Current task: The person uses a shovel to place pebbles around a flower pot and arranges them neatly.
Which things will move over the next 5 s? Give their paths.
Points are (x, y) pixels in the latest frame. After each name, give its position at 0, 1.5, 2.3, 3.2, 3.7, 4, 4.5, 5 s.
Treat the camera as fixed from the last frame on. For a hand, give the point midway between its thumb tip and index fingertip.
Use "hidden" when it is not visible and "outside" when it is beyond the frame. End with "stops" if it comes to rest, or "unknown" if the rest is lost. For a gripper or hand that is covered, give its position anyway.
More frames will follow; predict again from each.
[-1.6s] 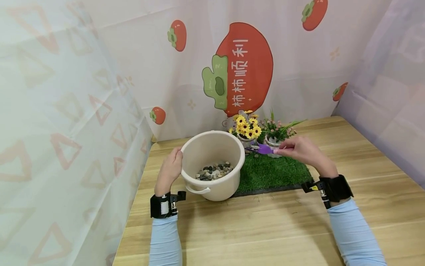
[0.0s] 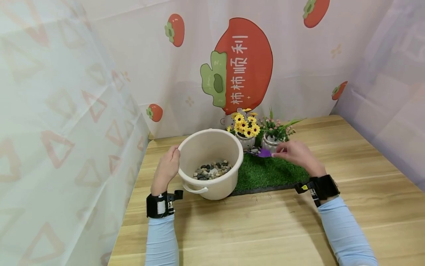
purple shovel with pink handle: (266, 154) (268, 145) (268, 143) (271, 146) (269, 148) (269, 149) (268, 148) (267, 139)
right hand: (273, 156) (276, 149) (278, 144) (283, 146) (280, 149) (279, 150) (278, 148) (278, 140)

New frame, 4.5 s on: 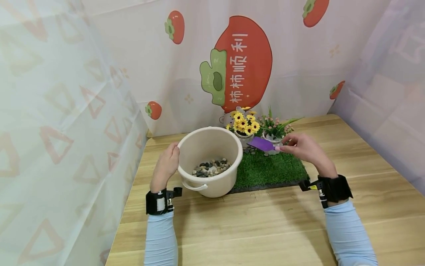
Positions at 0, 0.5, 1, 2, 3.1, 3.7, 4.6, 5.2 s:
purple shovel with pink handle: (268, 146) (266, 137) (262, 132) (244, 134) (228, 142) (224, 145) (222, 154) (222, 159)
right hand: (277, 147) (278, 139) (274, 130) (254, 132) (239, 138) (232, 140) (229, 148) (225, 150)

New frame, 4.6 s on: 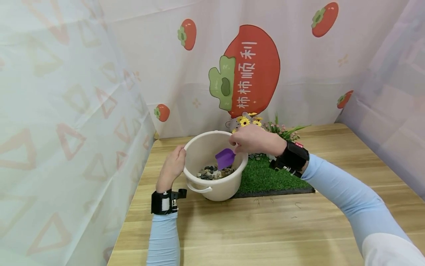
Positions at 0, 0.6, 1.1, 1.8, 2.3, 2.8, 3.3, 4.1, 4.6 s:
purple shovel with pink handle: (227, 157) (227, 162) (223, 165) (224, 165) (222, 166) (222, 165) (222, 165) (219, 169) (216, 169)
right hand: (234, 151) (230, 153) (227, 155) (226, 155) (225, 158) (225, 159) (225, 161) (222, 165) (219, 164)

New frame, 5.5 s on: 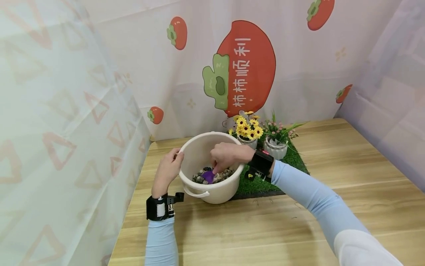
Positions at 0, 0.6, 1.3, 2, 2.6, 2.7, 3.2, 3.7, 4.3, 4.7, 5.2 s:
purple shovel with pink handle: (209, 176) (207, 170) (207, 165) (207, 160) (205, 159) (205, 158) (208, 154) (215, 150) (223, 147) (231, 143) (238, 142)
scoop of gray pebbles: hidden (196, 175) (194, 169) (193, 162) (191, 160) (191, 159) (195, 153) (202, 149) (210, 145) (218, 141) (226, 139)
right hand: (213, 173) (213, 167) (213, 164) (212, 161) (211, 161) (212, 160) (217, 158) (224, 155) (232, 152) (241, 148) (249, 146)

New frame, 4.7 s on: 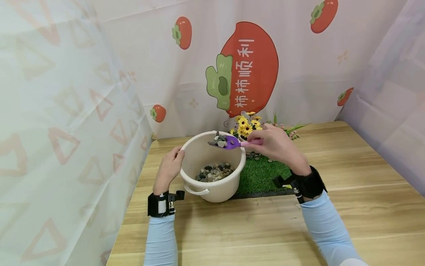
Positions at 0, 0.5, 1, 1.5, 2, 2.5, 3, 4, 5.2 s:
purple shovel with pink handle: (233, 143) (240, 141) (251, 138) (263, 137) (272, 143) (273, 148) (277, 150) (276, 154) (276, 157)
scoop of gray pebbles: (220, 140) (228, 138) (237, 135) (249, 133) (260, 141) (261, 146) (265, 148) (264, 150) (264, 154)
right hand: (243, 148) (250, 146) (259, 144) (274, 144) (284, 150) (283, 154) (288, 157) (285, 160) (283, 162)

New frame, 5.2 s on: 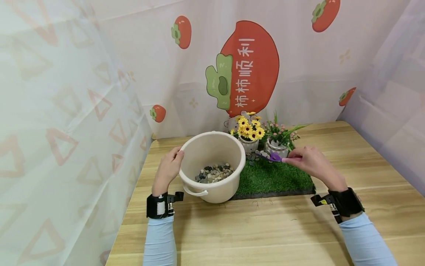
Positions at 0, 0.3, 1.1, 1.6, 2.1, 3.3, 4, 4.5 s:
purple shovel with pink handle: (276, 158) (276, 158) (277, 160) (282, 163) (287, 158) (287, 156) (286, 155) (280, 153)
scoop of gray pebbles: (264, 154) (264, 155) hidden hidden (274, 161) stops
right hand: (284, 163) (283, 163) (288, 163) (293, 160) (300, 157) (304, 154) (301, 155) (298, 153)

